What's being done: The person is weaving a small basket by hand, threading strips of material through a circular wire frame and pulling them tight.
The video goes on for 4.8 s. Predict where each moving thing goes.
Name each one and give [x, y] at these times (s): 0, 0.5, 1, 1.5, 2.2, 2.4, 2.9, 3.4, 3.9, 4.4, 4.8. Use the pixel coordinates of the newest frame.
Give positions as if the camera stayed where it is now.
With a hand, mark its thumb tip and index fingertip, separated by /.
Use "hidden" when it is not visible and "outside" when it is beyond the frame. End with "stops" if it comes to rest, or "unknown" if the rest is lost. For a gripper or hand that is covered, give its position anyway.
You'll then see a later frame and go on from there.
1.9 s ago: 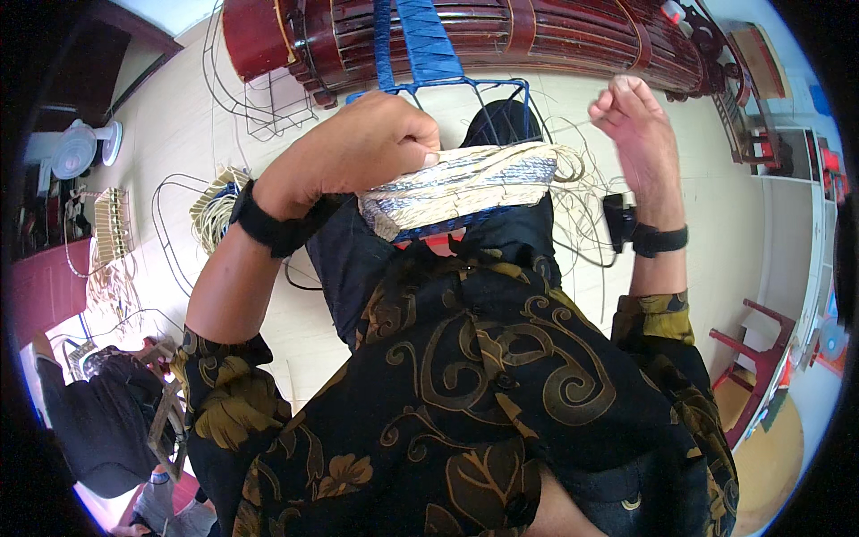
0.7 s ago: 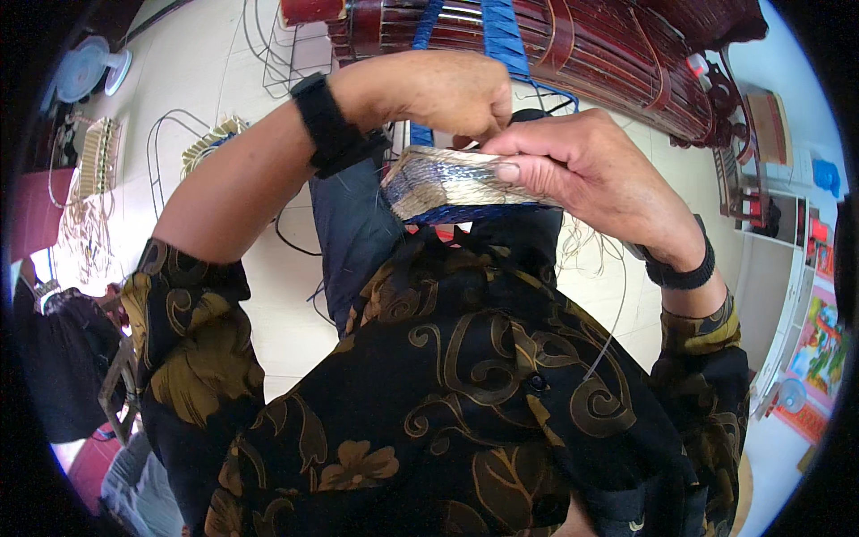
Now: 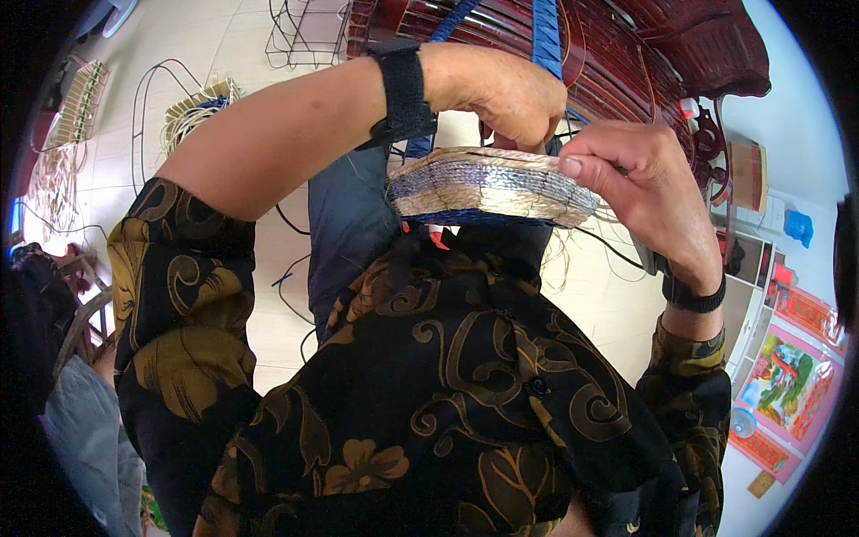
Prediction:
woven basket with blue wire frame: [490, 175] [503, 176] [500, 177] [509, 181] [504, 177] [503, 176] [493, 186] [509, 181] [508, 188] [511, 188] [519, 192]
bundle of straw-colored strands: [553, 160] [519, 152] [502, 154] [518, 161] [524, 158] [525, 159] [518, 157] [510, 155] [512, 177] [519, 177] [526, 179]
thin dark binding thread: hidden hidden hidden hidden [596, 297] [576, 376] [457, 140] [486, 135] [504, 165] [505, 155] [519, 169]
left hand: [538, 150]/[532, 134] [463, 152]/[470, 125] [485, 146]/[492, 135] [502, 152]/[510, 141] [505, 143]/[508, 140] [505, 142]/[506, 139] [505, 148]/[499, 133] [506, 151]/[502, 139] [505, 157]/[504, 151] [509, 157]/[506, 154] [516, 161]/[511, 159]
right hand: [574, 156]/[581, 152] [573, 148]/[570, 142] [531, 157]/[533, 139] [544, 153]/[548, 152] [550, 213]/[535, 192] [520, 217]/[532, 189] [479, 141]/[473, 126] [527, 154]/[527, 129] [539, 172]/[542, 162] [543, 167]/[547, 165] [545, 163]/[539, 160]

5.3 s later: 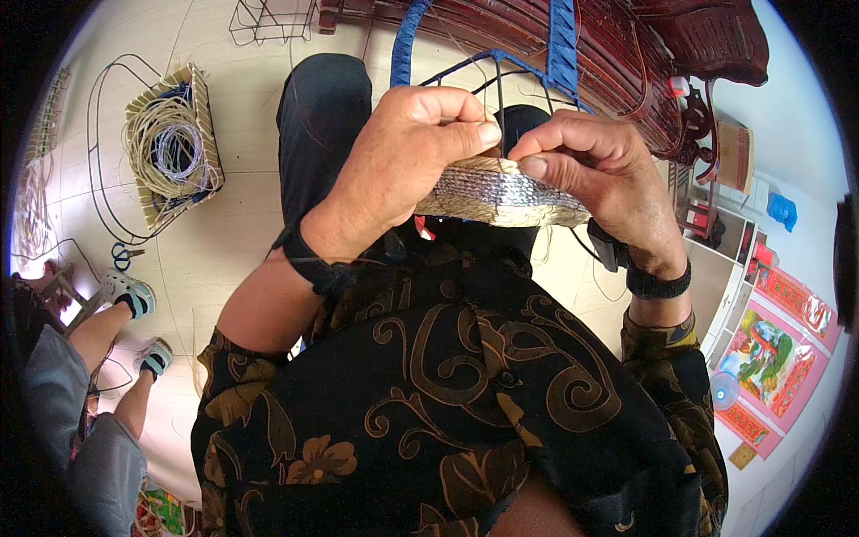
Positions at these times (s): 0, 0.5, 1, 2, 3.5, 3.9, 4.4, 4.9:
woven basket with blue wire frame: [497, 177] [488, 183] [479, 177] [492, 149] [437, 148] [456, 142] [460, 146] [468, 153]
bundle of straw-colored strands: [510, 165] [515, 172] [503, 166] [518, 135] [431, 124] [501, 111] [493, 115] [479, 124]
thin dark binding thread: [486, 107] [399, 137] [487, 145] [611, 150] [331, 250] [108, 295] hidden hidden
left hand: [504, 118]/[505, 135] [519, 134]/[524, 129] [491, 112]/[504, 111] [462, 116]/[469, 106] [333, 90]/[365, 89] [115, 137]/[132, 114] [445, 176]/[486, 121] [434, 121]/[445, 109]
right hand: [532, 159]/[525, 147] [534, 156]/[525, 148] [524, 149]/[517, 141] [617, 114]/[626, 94] [452, 121]/[459, 110] [526, 110]/[517, 104] [516, 120]/[516, 103] [514, 123]/[504, 108]

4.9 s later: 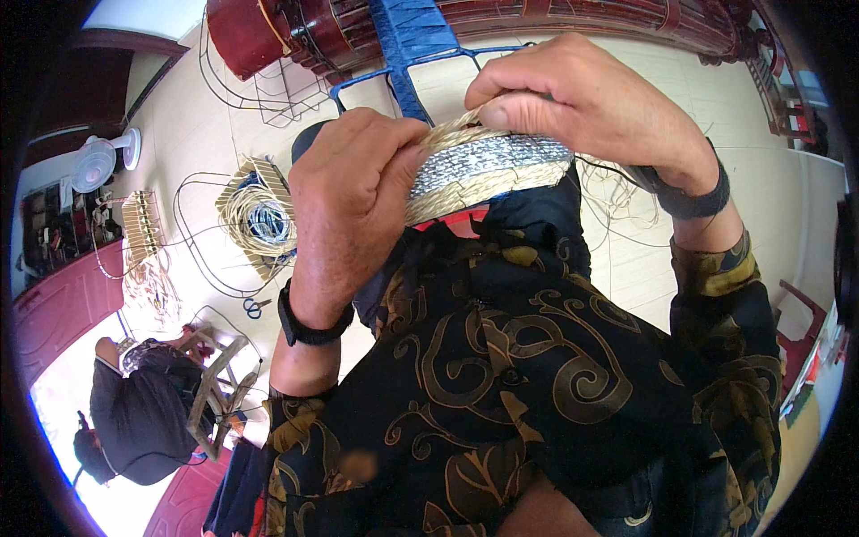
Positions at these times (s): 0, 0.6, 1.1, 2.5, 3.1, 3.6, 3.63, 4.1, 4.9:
woven basket with blue wire frame: [470, 153] [468, 152] [479, 154] [485, 143] [452, 173] [468, 140] [465, 140] [458, 149] [467, 157]
bundle of straw-colored strands: [467, 121] [471, 123] [476, 130] [512, 99] [498, 102] [486, 105] [476, 112] [453, 129] [470, 137]
thin dark binding thread: hidden hidden hidden [496, 188] [398, 161] [427, 113] [429, 111] [443, 89] [445, 115]
left hand: [427, 137]/[429, 123] [430, 141]/[441, 117] [452, 138]/[454, 128] [457, 120]/[456, 116] [460, 136]/[449, 126] [448, 122]/[441, 123] [447, 121]/[440, 122] [447, 127]/[440, 126] [454, 122]/[446, 125]
right hand: [489, 105]/[488, 91] [503, 103]/[498, 95] [512, 121]/[508, 108] [527, 175]/[542, 176] [432, 100]/[435, 146] [510, 57]/[491, 49] [496, 75]/[480, 62] [482, 123]/[469, 109] [493, 122]/[488, 113]

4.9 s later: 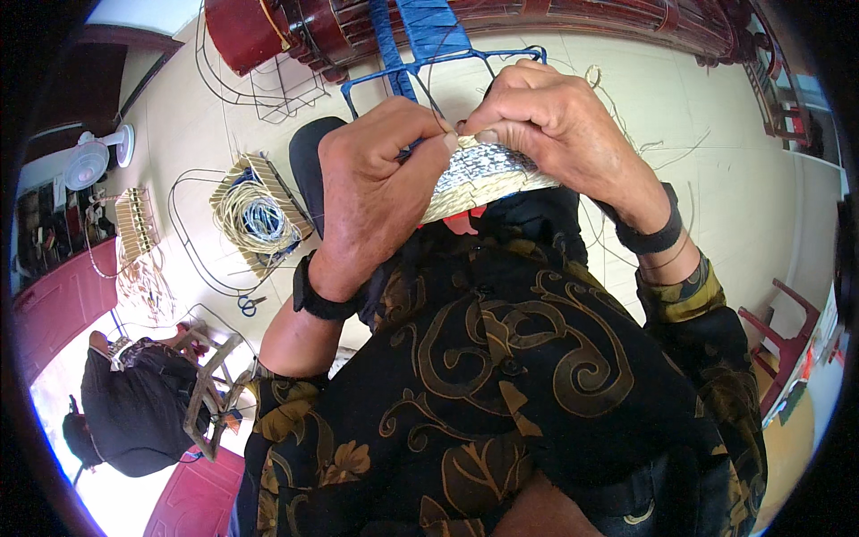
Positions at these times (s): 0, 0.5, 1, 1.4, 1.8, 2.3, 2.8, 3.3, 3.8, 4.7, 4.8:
woven basket with blue wire frame: [464, 158] [463, 162] [449, 163] [447, 166] [476, 171] [485, 167] [478, 157] [476, 164] [495, 172] [463, 155] [462, 156]
bundle of straw-colored strands: [467, 140] [462, 141] [453, 141] [450, 145] [460, 153] [476, 152] [478, 141] [486, 145] [493, 161] [461, 140] [460, 142]
thin dark binding thread: [443, 118] [440, 117] [425, 101] [431, 95] [453, 112] [457, 110] [463, 84] [473, 86] [485, 119] [427, 117] [426, 117]
left hand: [452, 125]/[444, 127] [446, 127]/[444, 128] [434, 119]/[432, 116] [442, 117]/[433, 116] [466, 151]/[464, 137] [462, 153]/[464, 143] [458, 135]/[451, 128] [463, 136]/[455, 143] [451, 175]/[447, 166] [442, 131]/[436, 128] [436, 129]/[432, 129]
right hand: [490, 125]/[485, 116] [487, 133]/[481, 122] [481, 132]/[475, 118] [476, 136]/[482, 126] [487, 136]/[487, 130] [507, 140]/[500, 130] [512, 132]/[501, 120] [514, 134]/[507, 121] [530, 143]/[519, 132] [484, 129]/[475, 116] [482, 132]/[474, 116]

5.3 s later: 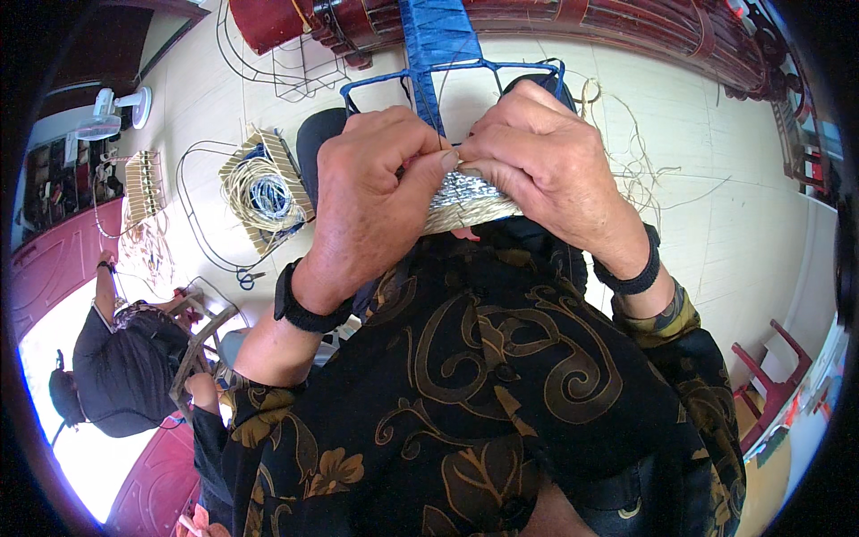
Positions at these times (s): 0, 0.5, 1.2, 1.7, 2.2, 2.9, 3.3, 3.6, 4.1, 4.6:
woven basket with blue wire frame: [462, 183] [456, 182] [458, 186] [472, 189] [484, 193] [484, 194] [488, 192] [493, 195] [499, 186] [496, 176]
bundle of straw-colored strands: [462, 164] [463, 163] [450, 163] [452, 165] [461, 169] [464, 166] [469, 166] [478, 168] [500, 166] [496, 157]
thin dark binding thread: [440, 118] [436, 112] [445, 103] [443, 100] [454, 107] [454, 101] [459, 99] [475, 108] [467, 137] [470, 86]
left hand: [453, 146]/[438, 151] [443, 127]/[429, 130] [439, 132]/[424, 131] [455, 161]/[447, 145] [462, 162]/[457, 145] [458, 158]/[459, 151] [461, 161]/[465, 153] [467, 163]/[472, 155] [470, 165]/[477, 162] [468, 161]/[475, 152]
right hand: [486, 157]/[485, 142] [493, 155]/[495, 144] [502, 165]/[472, 147] [487, 150]/[476, 142] [493, 159]/[494, 144] [491, 158]/[495, 149] [495, 160]/[498, 152] [501, 163]/[503, 151] [511, 134]/[491, 128] [509, 125]/[507, 118]

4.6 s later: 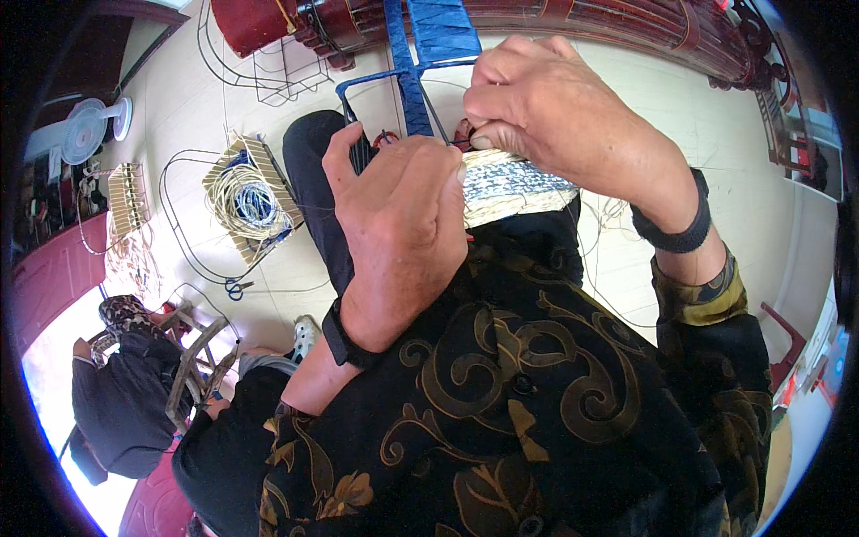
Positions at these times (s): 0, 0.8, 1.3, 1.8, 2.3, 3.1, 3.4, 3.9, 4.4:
woven basket with blue wire frame: [483, 175] [497, 176] [512, 182] [473, 219] [473, 166] [465, 167] [468, 165] [464, 166] [451, 160]
bundle of straw-colored strands: [483, 156] [495, 151] [513, 155] [621, 160] [522, 128] [501, 142] [500, 143] [489, 146] [488, 136]
thin dark binding thread: [454, 86] [478, 99] [487, 22] [391, 103] [469, 52] [400, 105] [380, 107] [400, 139] [392, 204]
left hand: [455, 161]/[462, 151] [469, 147]/[474, 145] [488, 153]/[489, 150] [467, 161]/[463, 163] [414, 160]/[427, 106] [442, 155]/[436, 152] [444, 152]/[438, 155] [460, 155]/[452, 168] [427, 191]/[384, 182]
right hand: [494, 123]/[492, 117] [496, 106]/[516, 94] [507, 58]/[475, 25] [421, 109]/[405, 137] [550, 79]/[509, 40] [538, 139]/[537, 128] [537, 142]/[535, 132] [524, 139]/[523, 130] [525, 134]/[521, 122]

